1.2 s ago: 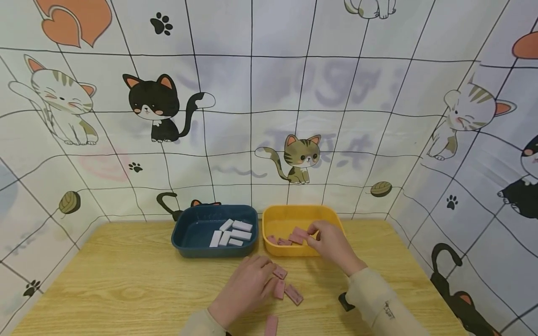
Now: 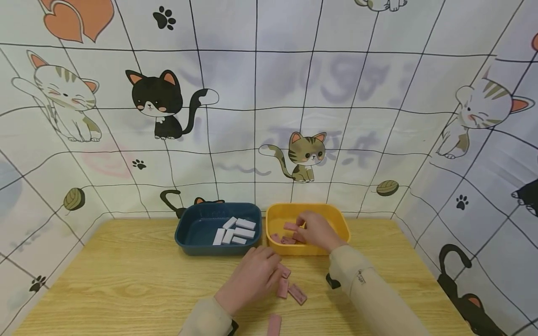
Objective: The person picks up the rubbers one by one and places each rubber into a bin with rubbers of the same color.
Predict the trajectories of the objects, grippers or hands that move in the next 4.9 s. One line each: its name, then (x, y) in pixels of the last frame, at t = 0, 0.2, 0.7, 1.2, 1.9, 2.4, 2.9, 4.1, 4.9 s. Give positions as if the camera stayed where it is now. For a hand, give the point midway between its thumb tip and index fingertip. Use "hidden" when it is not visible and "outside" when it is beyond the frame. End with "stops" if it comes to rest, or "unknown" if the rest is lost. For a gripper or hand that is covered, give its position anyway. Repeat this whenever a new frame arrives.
left hand: (284, 268) (283, 267) (282, 264) (280, 266) (280, 268) (281, 269) (280, 272) (271, 278) (264, 280)
right hand: (298, 230) (298, 229) (292, 232) (295, 230) (299, 231) (301, 241) (302, 253) (287, 304) (280, 322)

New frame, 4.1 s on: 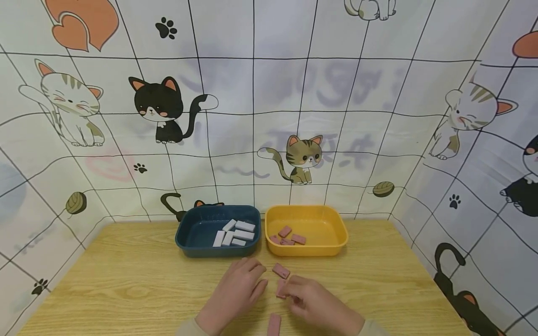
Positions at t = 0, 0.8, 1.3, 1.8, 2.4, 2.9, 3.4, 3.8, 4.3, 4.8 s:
pink rubber: (274, 325) (274, 325) (274, 325) (276, 326) (287, 311) (295, 293) (302, 277) (306, 267) (312, 252) (315, 241)
left hand: (269, 277) (263, 280) (262, 284) (263, 288) (268, 292) (271, 291) (275, 288) (280, 284) (282, 282) (284, 282)
right hand: (286, 303) (278, 321) (276, 325) (283, 327) (292, 310) (302, 295) (311, 280) (316, 272) (321, 258) (325, 247)

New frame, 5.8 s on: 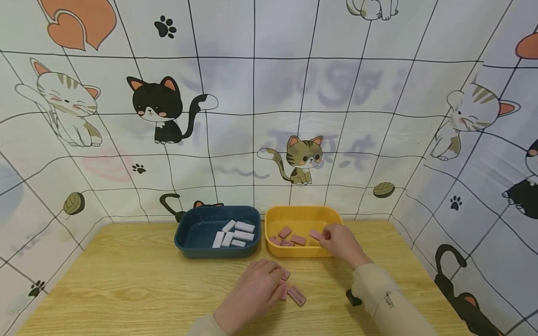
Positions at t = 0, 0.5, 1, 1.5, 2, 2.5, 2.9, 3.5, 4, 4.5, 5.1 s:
pink rubber: (296, 295) (296, 295) (296, 295) (296, 295) (296, 295) (296, 295) (296, 295) (294, 294) (295, 295) (300, 297) (314, 282)
left hand: (290, 281) (291, 281) (289, 281) (289, 280) (290, 281) (289, 280) (287, 279) (287, 285) (290, 291) (291, 299) (295, 300)
right hand: (324, 241) (319, 239) (317, 239) (316, 238) (311, 237) (309, 253) (308, 274) (303, 302) (304, 306) (311, 305) (322, 291)

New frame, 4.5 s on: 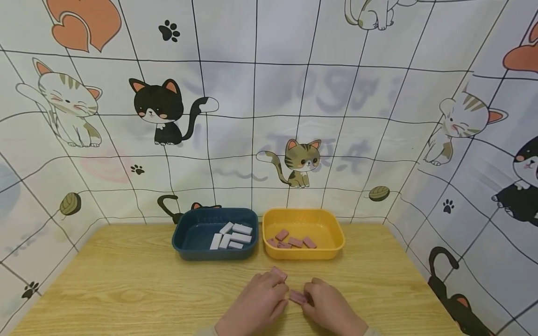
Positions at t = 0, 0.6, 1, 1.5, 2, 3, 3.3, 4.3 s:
pink rubber: (298, 298) (312, 283) (321, 264) (320, 246) (313, 235) (300, 231) stops
left hand: (289, 300) (293, 301) (294, 299) (294, 297) (290, 295) (286, 282) (288, 274) (287, 276)
right hand: (308, 306) (319, 292) (329, 272) (331, 254) (320, 240) (309, 235) (308, 235) (306, 230)

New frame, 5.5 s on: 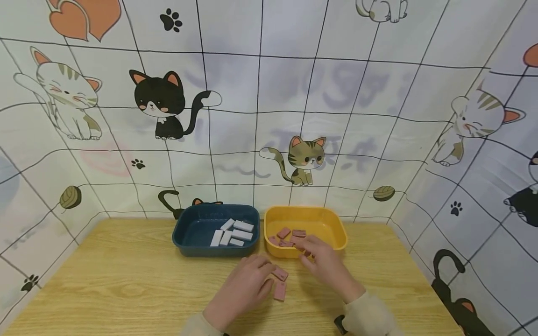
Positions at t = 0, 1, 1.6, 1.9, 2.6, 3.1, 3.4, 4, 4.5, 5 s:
pink rubber: (280, 291) (280, 291) (280, 291) (280, 291) (281, 291) (282, 293) (284, 294) (288, 293) (296, 281) (306, 269)
left hand: (277, 275) (271, 283) (271, 288) (270, 291) (269, 300) (270, 301) (275, 301) (282, 299) (291, 288) (294, 284)
right hand: (300, 251) (289, 282) (286, 287) (283, 285) (281, 283) (283, 284) (287, 293) (295, 292) (304, 283) (314, 273)

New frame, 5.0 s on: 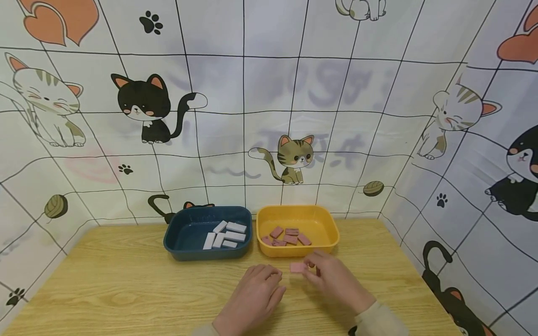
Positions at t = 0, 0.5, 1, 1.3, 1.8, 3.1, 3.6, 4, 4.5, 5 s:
pink rubber: (298, 267) (307, 253) (314, 239) (315, 235) (313, 233) (314, 236) (314, 237) (314, 237) hidden hidden
left hand: (287, 283) (291, 283) (292, 283) (292, 283) (299, 279) (305, 266) (302, 267) (297, 263) (288, 257) (281, 261)
right hand: (306, 271) (316, 258) (323, 244) (324, 239) (321, 237) (319, 236) (322, 235) (319, 235) (310, 244) (302, 248)

